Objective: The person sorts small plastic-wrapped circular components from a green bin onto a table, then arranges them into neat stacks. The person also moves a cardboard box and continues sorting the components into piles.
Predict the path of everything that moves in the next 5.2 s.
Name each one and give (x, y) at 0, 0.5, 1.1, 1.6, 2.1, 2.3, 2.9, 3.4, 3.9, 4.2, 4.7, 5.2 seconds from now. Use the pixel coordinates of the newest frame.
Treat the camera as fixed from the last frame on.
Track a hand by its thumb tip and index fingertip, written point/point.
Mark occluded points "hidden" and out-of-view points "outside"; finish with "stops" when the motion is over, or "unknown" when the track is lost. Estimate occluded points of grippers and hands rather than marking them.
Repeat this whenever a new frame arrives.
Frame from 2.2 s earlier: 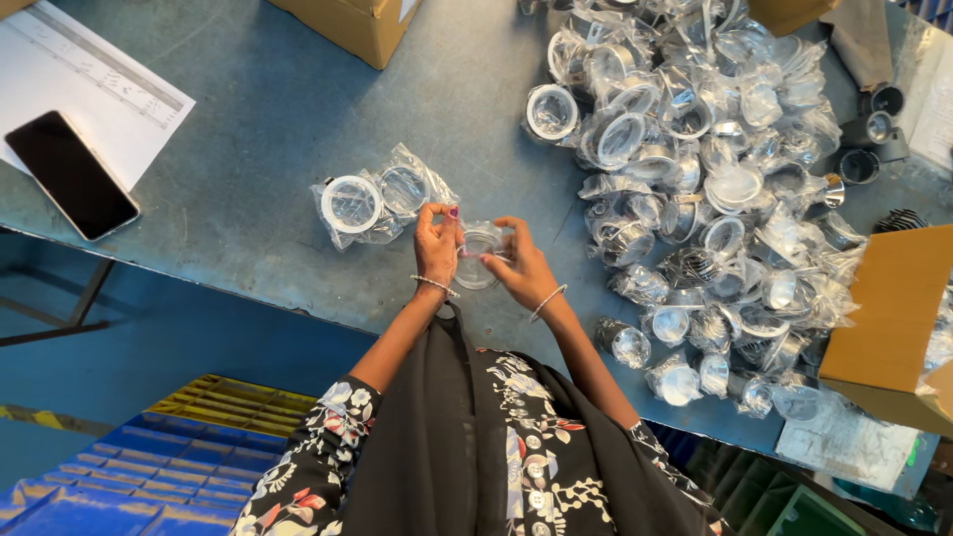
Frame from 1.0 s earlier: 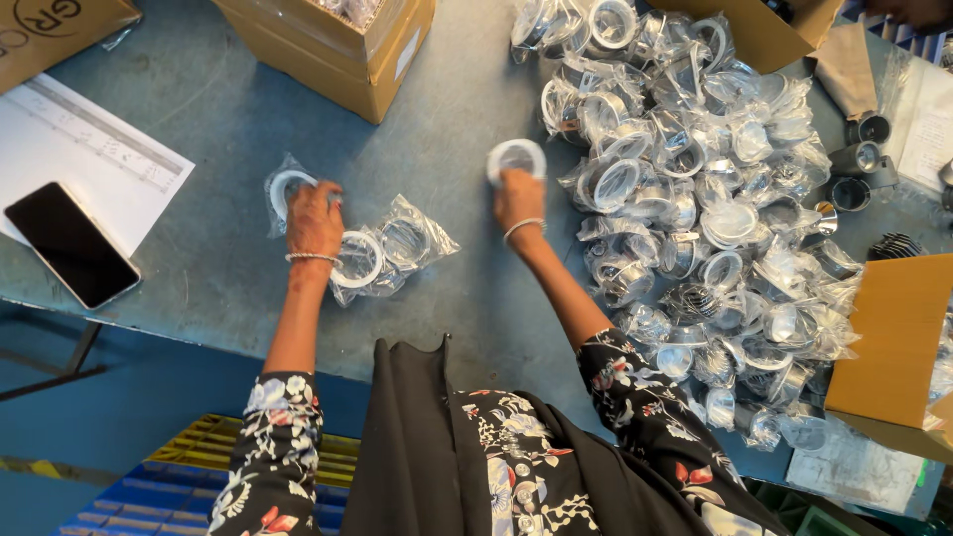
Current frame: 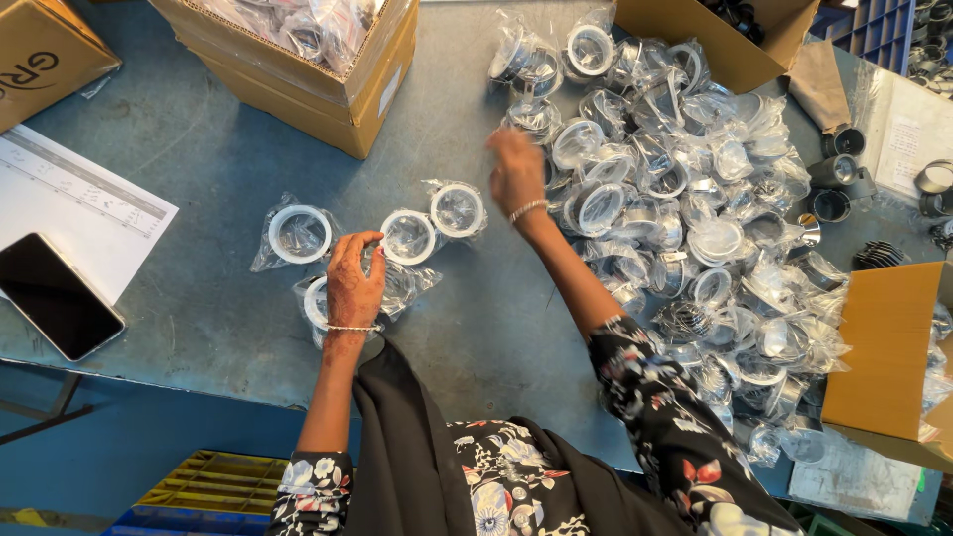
bagged chrome ring: (532, 119) (431, 171) (386, 186) (386, 186) (386, 186) (386, 186) (386, 186) (386, 186) (386, 186) (386, 186) (386, 186) hidden
bagged chrome ring: (538, 71) (538, 71) (450, 123) (425, 140) stops
bagged white ring: (508, 54) (508, 54) (508, 54) (466, 87) (428, 107) stops
bagged white ring: (590, 51) (590, 51) (590, 51) (590, 51) (568, 49) (473, 125) (449, 207) stops
bagged chrome ring: hidden (537, 168) (537, 168) (537, 168) (537, 168) (537, 168) (526, 154) (429, 257) stops
bagged white ring: (578, 144) (578, 144) (578, 144) (578, 144) (578, 144) (578, 144) (578, 144) (578, 144) (460, 205) hidden hidden hidden
bagged white ring: (599, 208) (599, 208) (599, 208) (599, 208) (599, 208) (599, 208) (599, 208) (599, 208) (599, 208) (592, 201) (436, 204) (456, 203)
bagged white ring: hidden hidden hidden hidden hidden hidden hidden hidden hidden hidden (548, 133) (562, 114)
left hand: (380, 251)/(379, 237) (435, 245)/(411, 205) (413, 260)/(385, 223) (398, 268)/(374, 228) (416, 237)/(403, 202) (413, 223)/(401, 190) (525, 502)/(549, 456) outside (412, 390)/(415, 377) (386, 392)/(390, 381) (389, 379)/(395, 367) (427, 311)/(429, 281)
right hand: (498, 172)/(486, 147) (429, 189)/(427, 171) (453, 155)/(448, 142) (473, 111)/(474, 88) (542, 82)/(538, 78) (463, 177)/(455, 172) (505, 165)/(522, 149) (503, 147)/(512, 132) (429, 198)/(419, 185) (537, 188)/(577, 182) (440, 233)/(427, 217) (552, 118)/(553, 109)

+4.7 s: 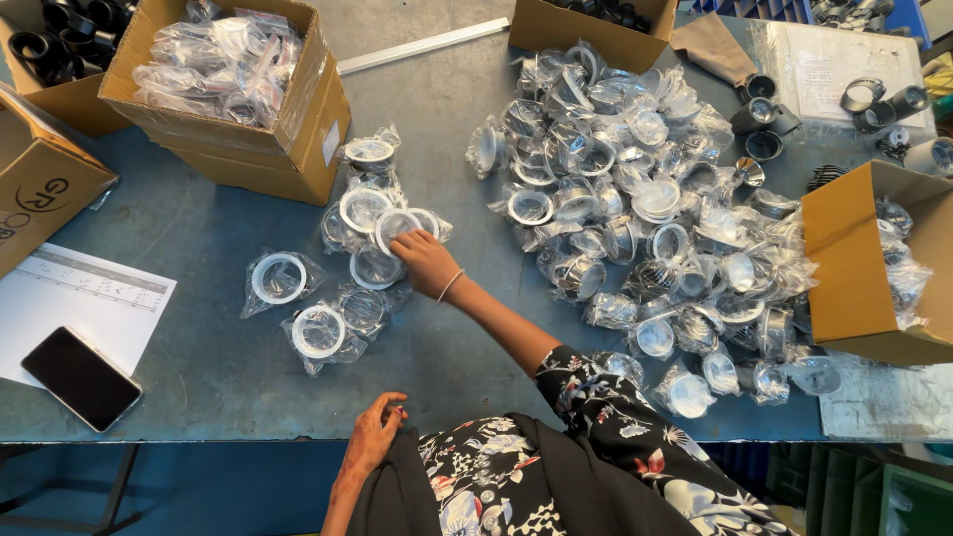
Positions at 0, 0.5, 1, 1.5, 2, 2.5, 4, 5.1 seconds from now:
bagged white ring: (398, 231) (420, 229) (415, 236) (410, 244) (392, 226) stops
bagged white ring: (484, 149) (491, 130) (411, 192) stops
bagged white ring: (530, 205) (530, 205) (530, 205) (441, 267) (408, 297) stops
bagged white-rimmed chrome ring: hidden hidden hidden (572, 206) (572, 201) hidden (444, 262) hidden
bagged white ring: hidden hidden hidden (532, 177) (532, 177) (530, 172) (342, 273) (342, 273)
bagged white ring: hidden hidden hidden hidden hidden hidden (544, 201) (431, 261)
left hand: (398, 409)/(403, 398) (416, 333)/(412, 303) (446, 242)/(439, 206) (422, 229)/(413, 217) (438, 243)/(441, 214) (513, 205)/(525, 178) (404, 289)/(396, 267) (466, 247)/(468, 226)
right hand: (413, 259)/(397, 247) (491, 139)/(489, 131) (475, 230)/(475, 207) (466, 293)/(452, 283) (558, 188)/(592, 182) (434, 300)/(430, 289) (559, 191)/(558, 183) (508, 181)/(505, 184)

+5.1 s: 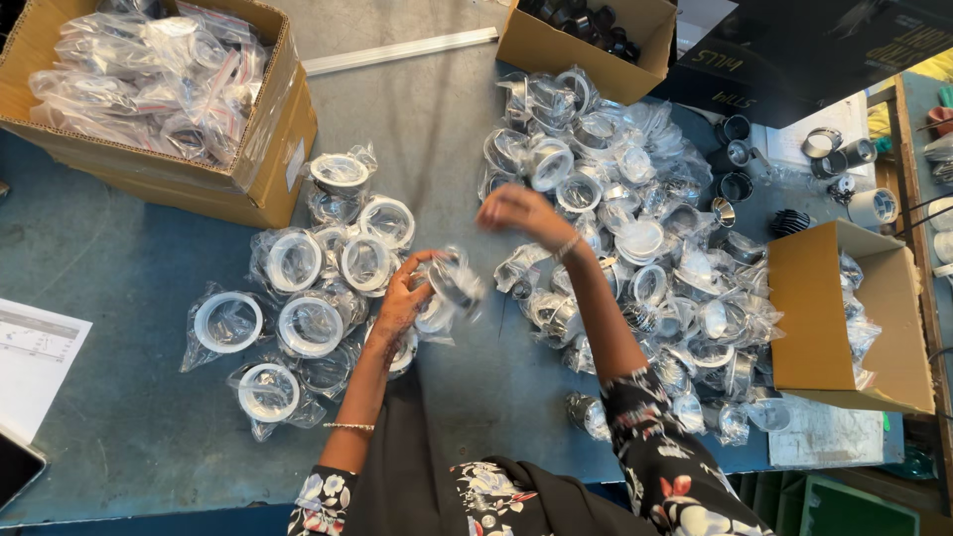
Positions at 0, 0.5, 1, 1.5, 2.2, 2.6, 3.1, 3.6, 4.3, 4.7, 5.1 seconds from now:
bagged wide chrome ring: (454, 283) (439, 299) (429, 293) (447, 282) (367, 288) (322, 310) (320, 325) stops
bagged wide white ring: (549, 164) (515, 185) (454, 341) (403, 352) (321, 370) stops
bagged white ring: hidden hidden (505, 148) (501, 150) (466, 353) (400, 383) (367, 409) stops
bagged chrome ring: hidden hidden hidden hidden hidden hidden hidden hidden (660, 282) (591, 295) (635, 321)
left hand: (443, 279)/(444, 254) (432, 295)/(433, 276) (453, 318)/(424, 263) (448, 302)/(437, 290) (356, 313)/(351, 300) (312, 305)/(286, 294) (295, 308)/(235, 300) outside outside outside (600, 470)/(582, 406)
right hand: (492, 214)/(488, 215) (513, 182)/(508, 185) (454, 301)/(436, 293) (483, 156)/(498, 131) (462, 336)/(467, 319) (389, 346)/(406, 325) (341, 367)/(383, 312) (568, 300)/(553, 273) (674, 259)/(657, 252) (585, 255)/(591, 245) (625, 296)/(620, 284)

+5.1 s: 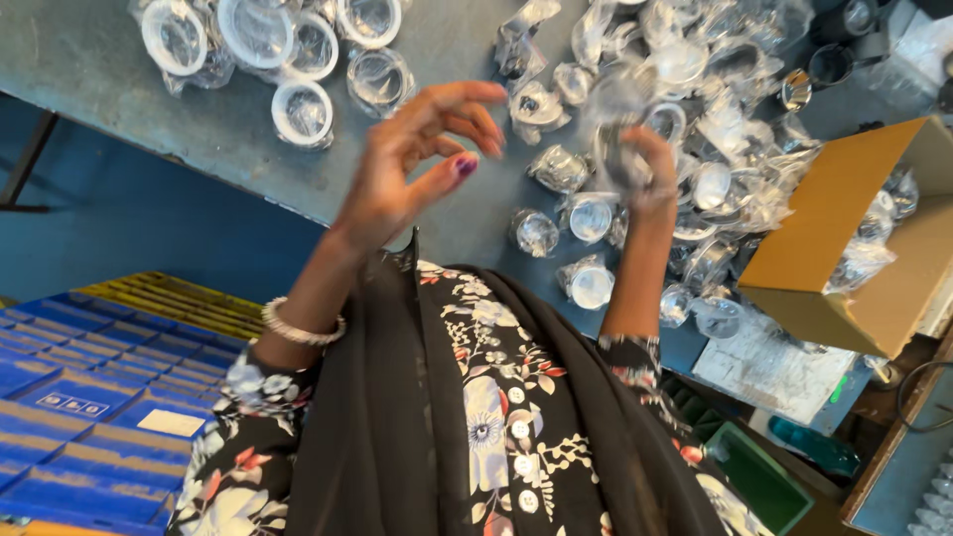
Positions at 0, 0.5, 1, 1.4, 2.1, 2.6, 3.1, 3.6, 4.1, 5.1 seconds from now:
bagged chrome ring: (622, 153) (429, 179) (418, 173) stops
bagged chrome ring: (618, 98) (387, 164) hidden hidden (342, 157) stops
bagged chrome ring: outside outside outside (426, 10) stops
left hand: (473, 174)/(487, 110) (385, 144)/(375, 138) (432, 66)/(455, 57) (412, 123)/(416, 119) (430, 187)/(424, 146) (432, 196)/(426, 160) (429, 195)/(424, 161) stops
right hand: (629, 135)/(630, 120) (428, 161)/(436, 134) outside (482, 4)/outside outside outside outside outside outside outside

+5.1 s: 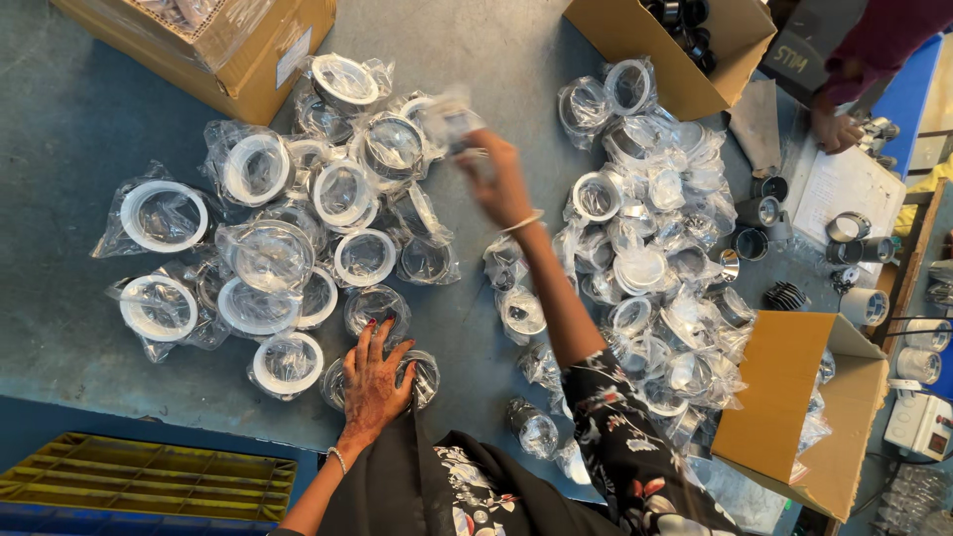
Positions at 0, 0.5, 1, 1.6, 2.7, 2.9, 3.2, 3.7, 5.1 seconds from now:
bagged wide chrome ring: (451, 125) (380, 152) stops
bagged chrome ring: (584, 104) (583, 102) (457, 84) stops
bagged white-rimmed chrome ring: (628, 86) (628, 86) (628, 86) (587, 51) (398, 61) stops
bagged white ring: hidden hidden (633, 137) hidden (637, 113) (629, 95) (437, 96) stops
bagged white ring: (596, 197) (596, 197) (596, 197) (596, 197) (596, 197) (596, 197) (596, 197) (597, 199) (361, 86)
left hand: (415, 367)/(409, 342) (412, 367)/(407, 342) (404, 374)/(402, 347) (403, 375)/(401, 348) (406, 374)/(405, 350) (408, 373)/(406, 348) (406, 371)/(404, 348) (406, 371)/(405, 350) (395, 357)/(399, 332)
right hand: (458, 156)/(460, 146) (542, 102)/(591, 90) (525, 76)/(516, 53) (602, 42)/(619, 46) (613, 107)/(645, 102) (633, 58)/(645, 57) (443, 63)/(433, 47) (538, 159)/(581, 145) (522, 290)/(519, 282)

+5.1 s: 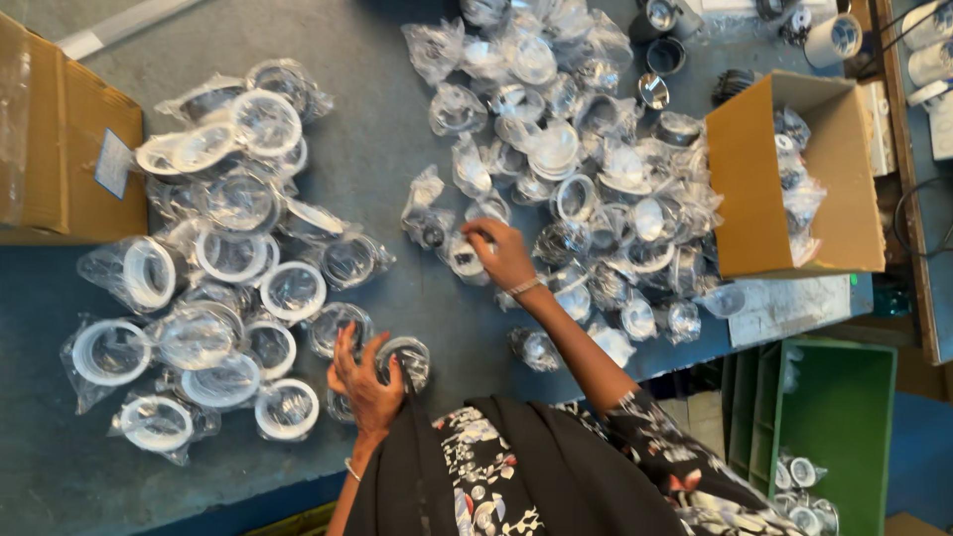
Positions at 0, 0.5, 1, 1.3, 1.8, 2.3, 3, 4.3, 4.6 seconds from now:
bagged wide chrome ring: hidden (559, 266) (555, 273) (550, 275) (528, 308) (502, 364) (511, 371) (546, 358) (536, 352)
bagged white ring: (575, 198) (575, 198) (575, 198) (575, 198) (575, 198) (558, 182) (520, 335) (568, 337) (557, 333)
bagged wide chrome ring: hidden hidden hidden hidden (679, 267) (679, 267) (679, 267) hidden (647, 227)
left hand: (396, 354)/(386, 332) outside outside outside (509, 311)/(506, 291) (480, 342)/(474, 323) (492, 349)/(491, 339) (537, 323)/(529, 309) (520, 321)/(516, 305)
right hand: (471, 234)/(464, 228) (540, 333)/(532, 328) (556, 265)/(552, 262) (563, 246)/(561, 249) (564, 224)/(551, 227) (541, 181)/(544, 180) (586, 282)/(579, 266) (627, 214)/(647, 200) (653, 218)/(663, 213)

